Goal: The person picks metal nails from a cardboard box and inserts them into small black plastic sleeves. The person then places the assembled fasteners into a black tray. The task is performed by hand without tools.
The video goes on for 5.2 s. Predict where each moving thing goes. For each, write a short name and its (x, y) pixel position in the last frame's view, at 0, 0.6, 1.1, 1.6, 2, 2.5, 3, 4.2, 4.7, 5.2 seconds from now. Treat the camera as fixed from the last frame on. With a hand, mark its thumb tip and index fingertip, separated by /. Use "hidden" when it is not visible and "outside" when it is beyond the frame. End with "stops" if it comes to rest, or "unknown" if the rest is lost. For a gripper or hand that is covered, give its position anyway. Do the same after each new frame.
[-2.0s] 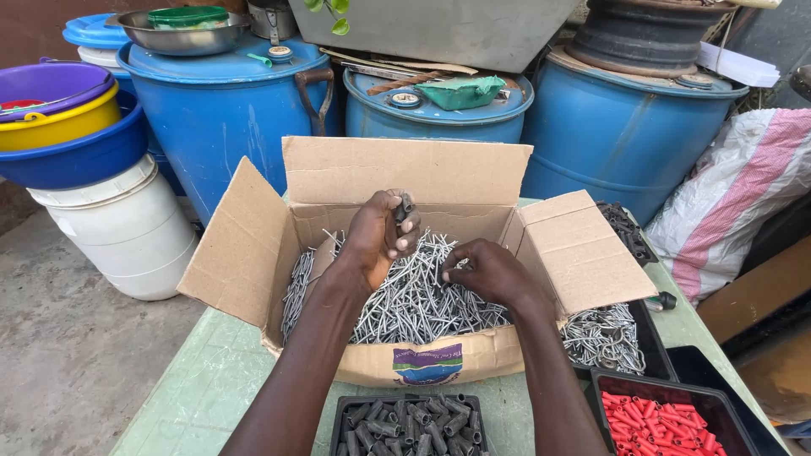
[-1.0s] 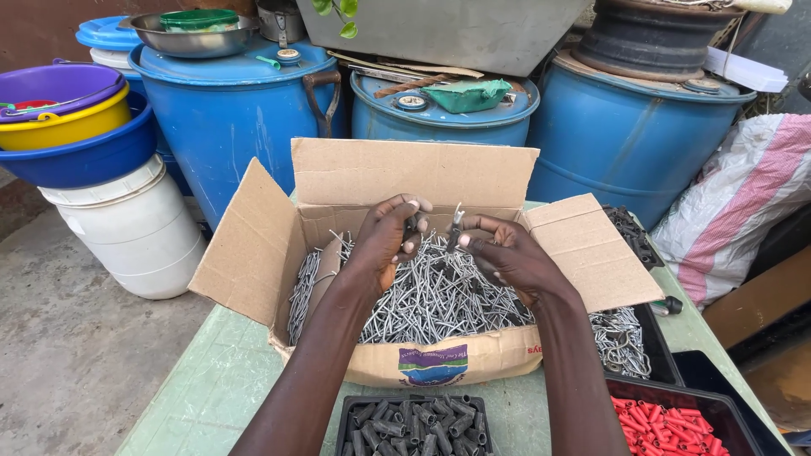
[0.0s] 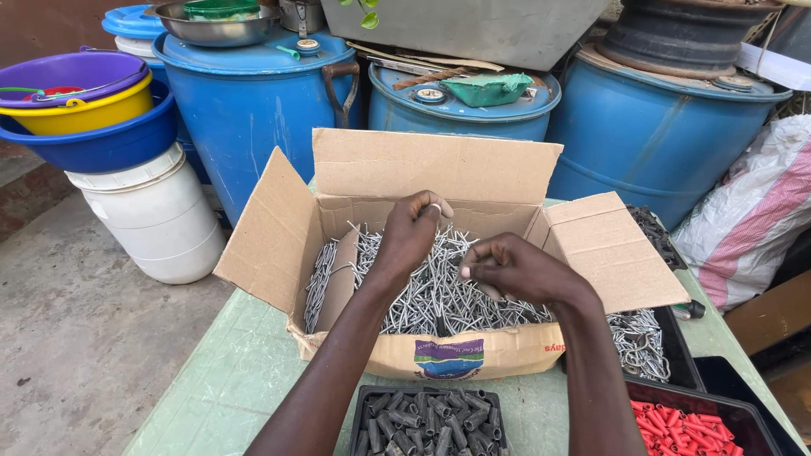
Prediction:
bunch of black plastic sleeves: hidden hidden (463, 246) (435, 208) (446, 223) (436, 262) (424, 310) (428, 336) (430, 296) (441, 257)
bent metal nail: hidden (480, 254) (544, 231) hidden hidden hidden hidden hidden hidden hidden
left hand: (434, 212)/(455, 213) (449, 205)/(463, 213) (494, 258)/(497, 262) (440, 191)/(454, 199) (451, 211)/(461, 226) (452, 218)/(465, 229) (443, 301)/(430, 327) (429, 340)/(433, 347) (424, 266)/(442, 290) (441, 232)/(457, 249)
right hand: (466, 276)/(457, 284) (482, 241)/(475, 247) (558, 210)/(552, 206) (486, 265)/(472, 264) (439, 345)/(458, 336) (477, 306)/(478, 303) (466, 382)/(527, 403) (469, 357)/(471, 351) (523, 239)/(543, 266) (482, 274)/(469, 262)

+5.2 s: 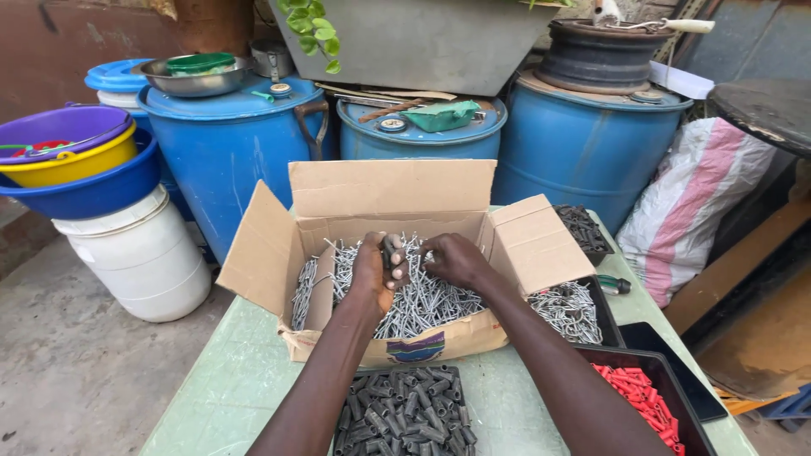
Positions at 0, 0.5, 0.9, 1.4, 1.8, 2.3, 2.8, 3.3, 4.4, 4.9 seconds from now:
bunch of black plastic sleeves: (388, 253) (396, 252) (403, 251) (402, 248) (401, 245) (399, 242) (402, 247) (405, 252) (395, 248) (415, 263)
bunch of black plastic sleeves: hidden hidden hidden (472, 242) (458, 247) hidden hidden hidden (472, 246) (418, 267)
left hand: (386, 233)/(400, 245) (385, 224)/(396, 244) (424, 254)/(427, 250) (412, 268)/(405, 251) (421, 280)/(416, 279) (415, 248)/(411, 247) (406, 238)/(410, 247) (405, 236)/(409, 245) (400, 231)/(410, 239) (415, 209)/(435, 212)
right hand: (427, 267)/(417, 258) (421, 250)/(412, 239) (431, 236)/(432, 233) (465, 219)/(459, 224) (456, 219)/(447, 231) (449, 274)/(454, 274) (449, 277)/(451, 276) (438, 278)/(436, 276) (476, 217)/(457, 226) (422, 218)/(403, 239)

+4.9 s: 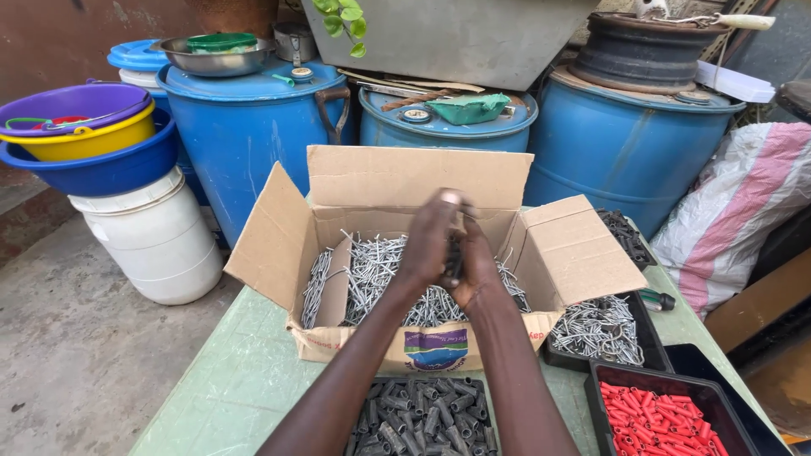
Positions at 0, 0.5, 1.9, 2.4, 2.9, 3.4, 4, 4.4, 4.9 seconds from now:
bunch of black plastic sleeves: (452, 257) (500, 280) hidden hidden hidden hidden hidden hidden hidden
bunch of black plastic sleeves: (455, 262) (503, 283) hidden hidden hidden hidden hidden hidden hidden
left hand: (460, 196)/(480, 202) (477, 276)/(498, 250) (365, 394)/(416, 386) (378, 404)/(425, 393) (416, 424)/(433, 402) (430, 440)/(436, 401) (389, 420)/(419, 384) (378, 398)/(398, 367) (479, 240)/(487, 242)
right hand: (462, 209)/(438, 230) (510, 243)/(490, 252) (425, 357)/(388, 404) (439, 349)/(399, 378) outside outside (510, 283)/(513, 288) (497, 294)/(497, 287) (481, 260)/(482, 260)

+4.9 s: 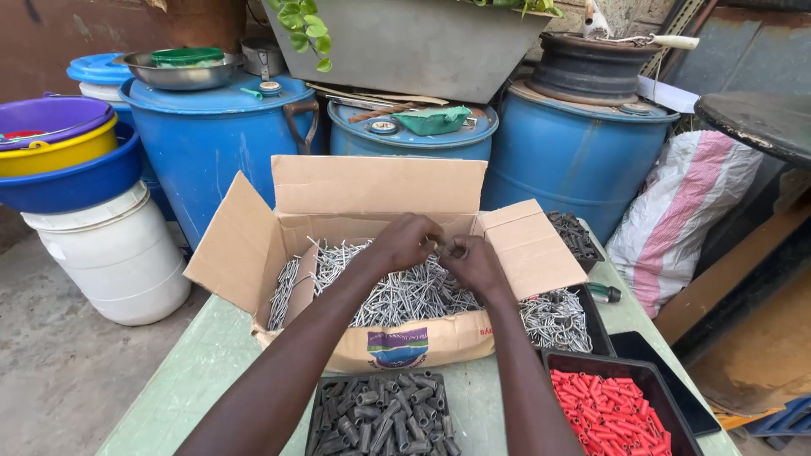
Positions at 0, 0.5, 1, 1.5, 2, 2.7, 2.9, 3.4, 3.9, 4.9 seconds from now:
left hand: (435, 243)/(444, 245) (401, 261)/(413, 262) (399, 259)/(408, 256) (408, 227)/(417, 227) (402, 233)/(415, 229) (424, 278)/(430, 277) (421, 271)/(422, 269) (418, 274)/(426, 271) (419, 270)/(424, 266) (448, 253)/(445, 250)
right hand: (438, 262)/(440, 262) (445, 263)/(435, 260) (449, 258)/(437, 256) (428, 275)/(433, 266) (421, 278)/(417, 274) (446, 240)/(441, 238) (442, 252)/(433, 248) (447, 304)/(448, 298) (451, 301)/(445, 289) (438, 241)/(442, 250)

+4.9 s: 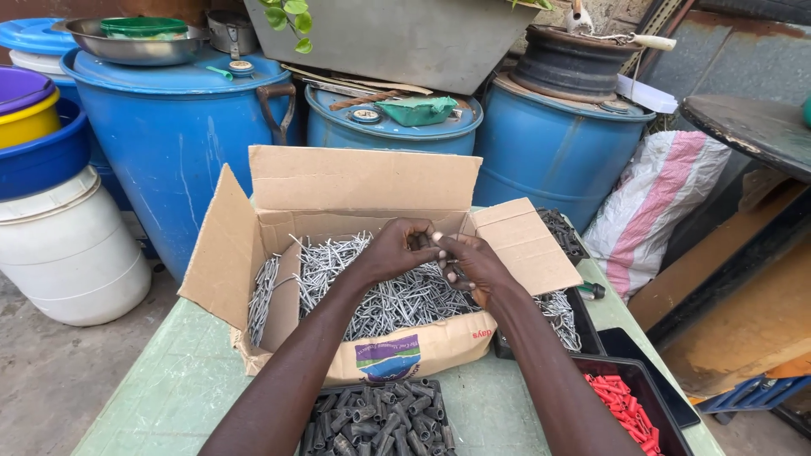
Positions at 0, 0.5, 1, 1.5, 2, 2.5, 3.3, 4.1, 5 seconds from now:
bunch of black plastic sleeves: (452, 265) (456, 267) hidden hidden hidden hidden hidden (459, 245) (540, 209)
left hand: (444, 253)/(440, 250) (416, 285)/(416, 270) (407, 268)/(416, 263) (411, 275)/(410, 275) (414, 288)/(409, 284) (413, 285)/(426, 281) (408, 284)/(416, 278) (423, 217)/(427, 224) (447, 272)/(452, 274)
right hand: (434, 240)/(437, 250) (436, 251)/(438, 251) (428, 289)/(419, 286) (429, 287)/(425, 282) (437, 278)/(434, 278) (437, 279)/(432, 279) (441, 283)/(435, 278) (451, 221)/(444, 228) (534, 166)/(518, 186)

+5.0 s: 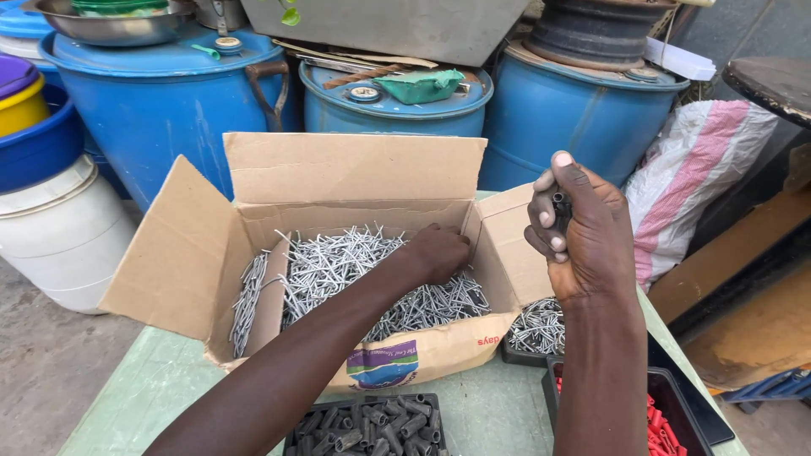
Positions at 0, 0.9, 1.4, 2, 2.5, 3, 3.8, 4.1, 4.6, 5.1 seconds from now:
bunch of black plastic sleeves: (561, 210) (526, 219) (580, 199) (627, 198) (640, 203) (675, 206) (696, 209) (712, 206) (736, 212) (738, 212)
black plastic sleeve: hidden (478, 197) (583, 173) (629, 172) (642, 170) (681, 170) (704, 170) (721, 168) (749, 173) (750, 172)
left hand: (454, 268)/(460, 271) (472, 202)/(485, 171) (490, 264)/(498, 250) (450, 325)/(468, 275) (425, 254)/(433, 237) (435, 235)/(447, 232) (449, 270)/(443, 271) (458, 261)/(458, 259) (473, 273)/(467, 275) (467, 294)/(463, 285)
right hand: (555, 156)/(535, 181) (489, 209)/(486, 190) (588, 157)/(576, 175) (640, 152)/(618, 170) (657, 149)/(634, 170) (701, 149)/(664, 171) (729, 143)/(682, 171) (744, 138)/(698, 166) (739, 170)/(730, 168) (739, 166)/(728, 170)

